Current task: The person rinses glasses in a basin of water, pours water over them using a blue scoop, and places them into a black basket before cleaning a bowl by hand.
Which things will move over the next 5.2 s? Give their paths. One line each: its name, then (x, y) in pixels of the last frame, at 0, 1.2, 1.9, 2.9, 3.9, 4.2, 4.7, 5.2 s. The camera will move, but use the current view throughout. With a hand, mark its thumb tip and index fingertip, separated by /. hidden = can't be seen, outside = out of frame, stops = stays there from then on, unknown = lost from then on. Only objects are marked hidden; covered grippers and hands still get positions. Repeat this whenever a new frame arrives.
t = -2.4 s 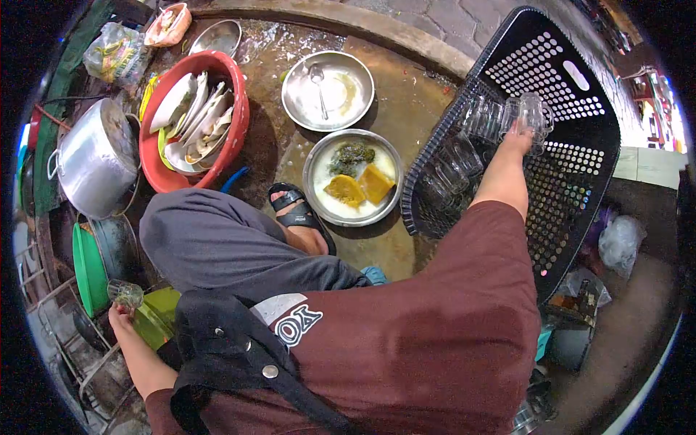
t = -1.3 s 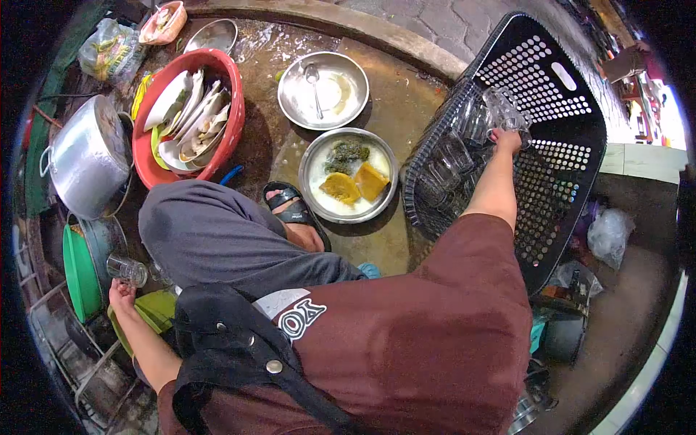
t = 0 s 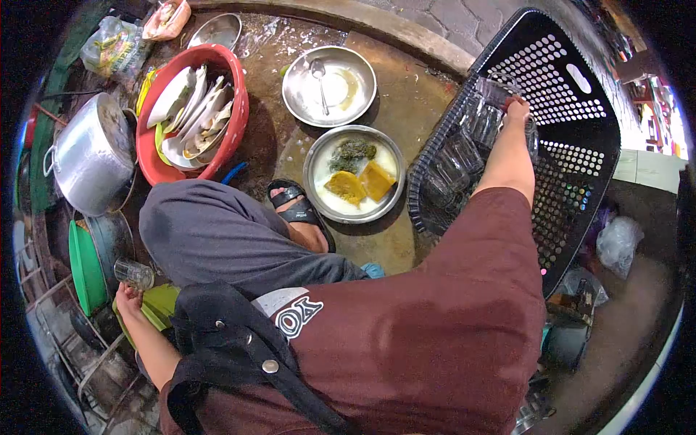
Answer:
clear glass mug: (134, 274) (338, 173) (512, 175) hidden hidden hidden hidden hidden
blue plastic water scoop: (233, 174) (233, 174) (233, 174) (233, 174) (249, 176) (167, 236) (141, 290) (133, 295)
left hand: (120, 281)/(125, 282) (330, 99)/(330, 77) (77, 210)/(81, 194) (121, 407)/(119, 400) (150, 408)/(148, 402) (143, 369)/(149, 359) (147, 358)/(144, 355) (165, 365)/(163, 367)
right hand: (513, 99)/(514, 95) (383, 156)/(395, 70) (528, 198)/(535, 184) (483, 99)/(490, 81) (201, 229)/(197, 217) (148, 320)/(146, 317) (138, 355)/(117, 354) (135, 337)/(133, 331)

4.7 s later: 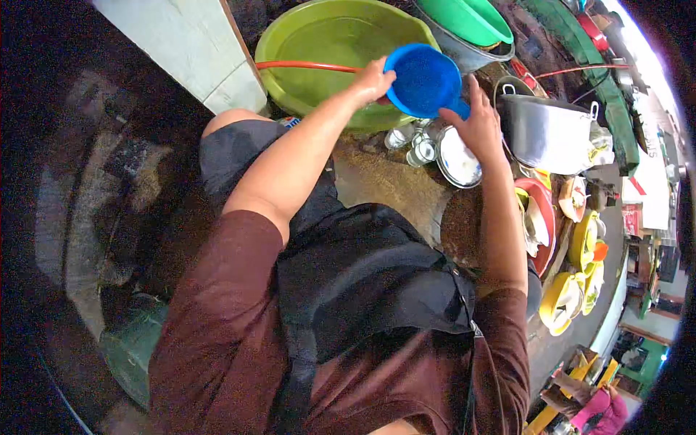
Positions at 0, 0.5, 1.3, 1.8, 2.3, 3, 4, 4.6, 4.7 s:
blue plastic water scoop: (422, 80) (403, 41) (401, 50) (471, 68) (495, 162) (483, 160) (479, 156) (480, 150) (482, 145)
pair of clear glass mugs: (410, 146) (410, 146) (410, 146) (410, 146) (416, 146) (411, 140) (401, 158) stops
red water hose: (285, 64) (282, 68) (274, 73) (286, 67) stops
left hand: (394, 73)/(394, 65) (342, 66)/(335, 55) (316, 67)/(317, 63) (364, 74)/(366, 74) (436, 137)/(434, 133) (429, 134)/(419, 137) (425, 155)/(423, 153) stops
right hand: (445, 111)/(472, 79) (417, 67)/(421, 67) (403, 61)/(405, 70) (492, 96)/(493, 106) (508, 191)/(509, 197) (494, 189)/(498, 189) (485, 184)/(494, 181) (486, 182)/(487, 179) (488, 181)/(489, 177)

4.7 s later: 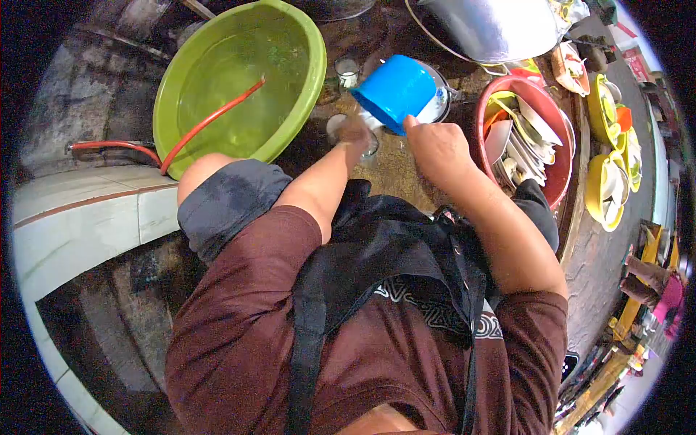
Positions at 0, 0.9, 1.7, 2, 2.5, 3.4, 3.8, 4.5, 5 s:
blue plastic water scoop: (395, 92) (469, 75) (512, 84) (508, 97) (474, 128) (259, 56) (241, 68) (386, 46) (386, 94)
pair of clear glass mugs: (353, 135) (362, 132) (398, 99) (390, 33) (218, 17) (246, 96) (249, 102) stops
left hand: (363, 126)/(360, 123) (353, 128)/(352, 117) (380, 107)/(384, 104) (370, 43)/(377, 37) (203, 17)/(202, 12) (246, 92)/(240, 95) (255, 96)/(252, 97) (367, 60)/(372, 63) (366, 79)/(363, 74)
right hand: (421, 136)/(422, 129) (488, 127)/(497, 113) (518, 134)/(530, 122) (518, 150)/(529, 136) (491, 171)/(500, 158) (281, 85)/(276, 72) (255, 79)/(264, 78) (411, 83)/(427, 67) (418, 126)/(424, 108)

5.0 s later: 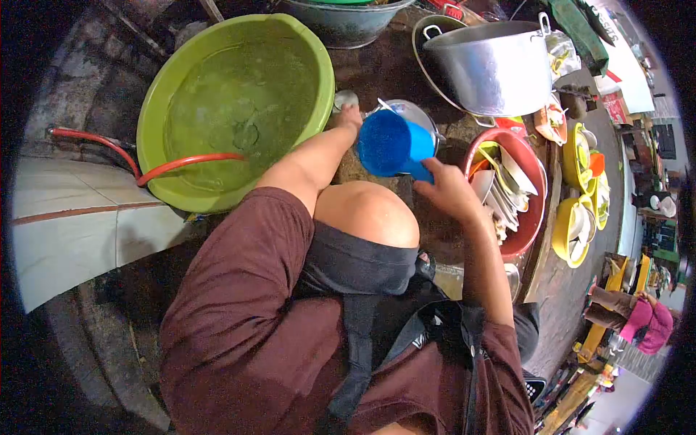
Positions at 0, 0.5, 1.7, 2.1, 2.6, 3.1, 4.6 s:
blue plastic water scoop: (393, 145) (379, 186) (480, 112) (400, 197) (381, 210) stops
clear glass mug: (346, 102) (346, 106) (431, 125) (358, 65) (258, 96) (269, 105) (277, 72)
left hand: (361, 116)/(357, 110) (353, 112)/(329, 106) (412, 136)/(410, 125) (365, 32)/(360, 24) (274, 98)/(275, 104) (288, 123)/(285, 124) (246, 134)/(247, 127)
right hand: (421, 182)/(428, 164) (408, 229)/(408, 215) (475, 184)/(482, 162) (429, 220)/(430, 220) (409, 206)/(414, 198) (279, 112)/(280, 105) (288, 86)/(293, 84)

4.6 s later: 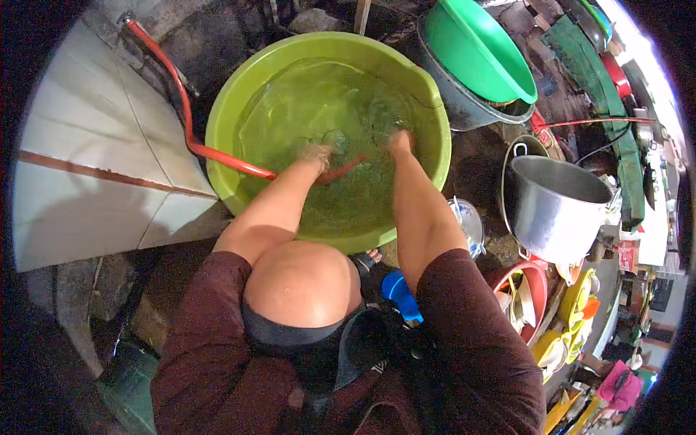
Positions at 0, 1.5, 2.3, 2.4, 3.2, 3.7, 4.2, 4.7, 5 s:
clear glass mug: (386, 122) (367, 133) (339, 144) (347, 134) (356, 141) (340, 107) (370, 124) (369, 147) (363, 142)
left hand: (323, 163)/(327, 154) (324, 151)/(319, 144) (316, 149)/(312, 144) (315, 149)/(312, 144) (321, 149)/(315, 145) (330, 148)/(322, 145) (336, 158)/(331, 153) (331, 157)/(329, 154) (322, 153)/(319, 145)
right hand: (385, 139)/(389, 139) (358, 130)/(351, 131) (363, 131)/(365, 129) (363, 133)/(364, 133) (354, 142)/(355, 138) (335, 131)/(345, 116) (390, 141)/(377, 133) (352, 160)/(368, 154) (345, 159)/(352, 154)

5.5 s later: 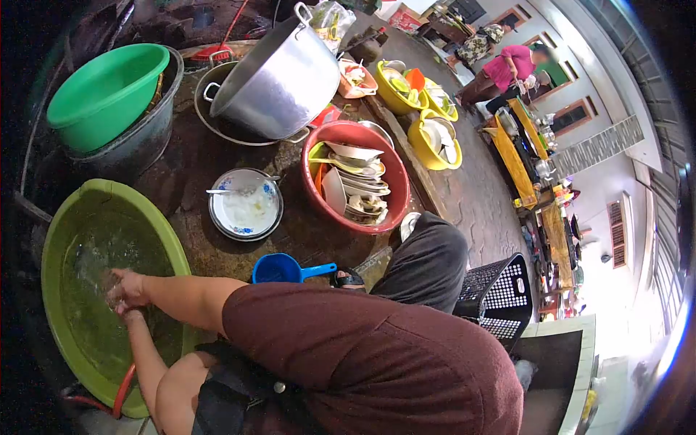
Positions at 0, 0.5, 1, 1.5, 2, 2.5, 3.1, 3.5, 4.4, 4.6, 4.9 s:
pair of clear glass mugs: hidden hidden (131, 288) (118, 274) (84, 274) (97, 291) (79, 293) (83, 263) (458, 102) (517, 176) (510, 227)
clear glass mug: (96, 270) (97, 306) (149, 198) (497, 163) (546, 273) (484, 312) (472, 295) hidden hidden hidden hidden
left hand: (132, 297)/(125, 295) (135, 295)/(127, 294) (135, 293)/(130, 292) (111, 289)/(112, 283) (93, 296)/(90, 277) (99, 311)/(100, 289) (87, 317)/(88, 291) (87, 290)/(86, 268) (441, 123)/(443, 120) (512, 187)/(507, 177) (512, 229)/(508, 221)
right hand: (113, 296)/(104, 282) (112, 303)/(104, 296) (174, 210)/(161, 197) (501, 177)/(486, 165) (539, 281)/(539, 274) (489, 320)/(486, 320) (473, 296)/(469, 298) (455, 303)/(456, 297) (519, 265)/(520, 259) (546, 235)/(541, 226) (538, 197)/(521, 193)

